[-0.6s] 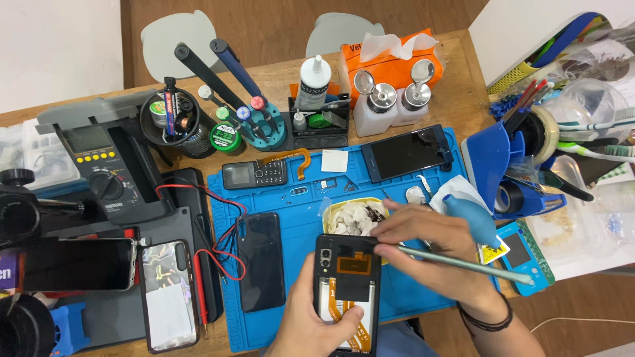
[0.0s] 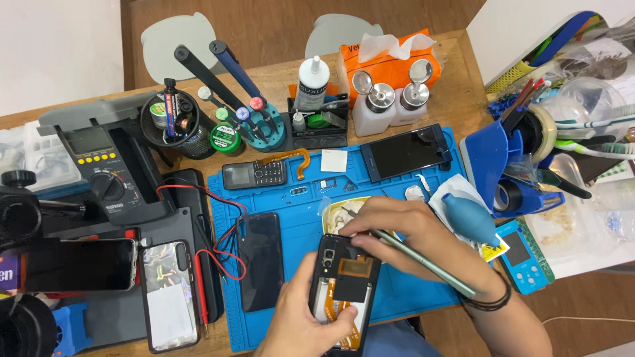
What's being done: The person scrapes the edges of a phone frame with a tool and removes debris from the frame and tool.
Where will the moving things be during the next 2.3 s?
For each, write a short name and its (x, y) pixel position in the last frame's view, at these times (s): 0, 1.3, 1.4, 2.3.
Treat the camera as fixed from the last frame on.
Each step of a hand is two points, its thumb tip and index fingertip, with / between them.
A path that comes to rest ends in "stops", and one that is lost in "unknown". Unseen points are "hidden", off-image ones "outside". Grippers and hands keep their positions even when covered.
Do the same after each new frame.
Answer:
opened black smartphone with orange flex cables: (343, 296) (321, 283) (325, 277) (338, 265)
green metal scraping knife: (411, 253) (440, 258) (440, 263) (480, 244)
left hand: (356, 308)/(341, 259) (329, 280)/(302, 240) (334, 269)/(338, 249) (342, 254)/(345, 259)
right hand: (354, 242)/(342, 237) (386, 251)/(389, 240) (386, 255)/(387, 247) (427, 222)/(404, 223)

